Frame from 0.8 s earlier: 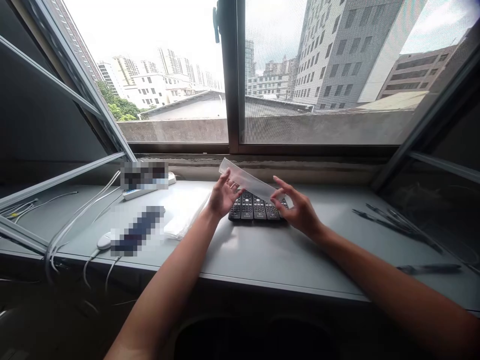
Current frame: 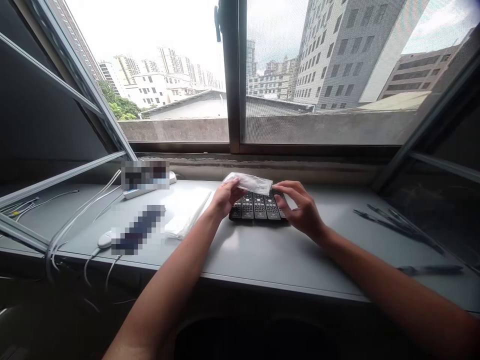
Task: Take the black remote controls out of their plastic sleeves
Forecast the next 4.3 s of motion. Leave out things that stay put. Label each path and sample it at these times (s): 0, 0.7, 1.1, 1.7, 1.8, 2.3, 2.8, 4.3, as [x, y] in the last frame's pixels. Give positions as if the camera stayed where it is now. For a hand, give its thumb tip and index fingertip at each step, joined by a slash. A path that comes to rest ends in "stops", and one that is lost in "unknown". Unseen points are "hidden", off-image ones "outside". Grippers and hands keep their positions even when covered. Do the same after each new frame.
translucent plastic sleeve: [250, 183] [248, 182] [248, 183] [244, 181] [243, 181] [251, 187] [244, 184] [236, 188]
left hand: [240, 178]/[240, 181] [244, 179]/[246, 179] [244, 179]/[245, 179] [240, 176]/[238, 175] [239, 175]/[236, 175] [249, 183]/[247, 183] [242, 179]/[238, 179] [219, 176]/[230, 174]
right hand: [278, 198]/[271, 190] [274, 201]/[267, 194] [273, 203]/[266, 196] [272, 204]/[266, 199] [272, 205]/[266, 201] [270, 208]/[264, 200] [273, 205]/[263, 194] [269, 216]/[261, 192]

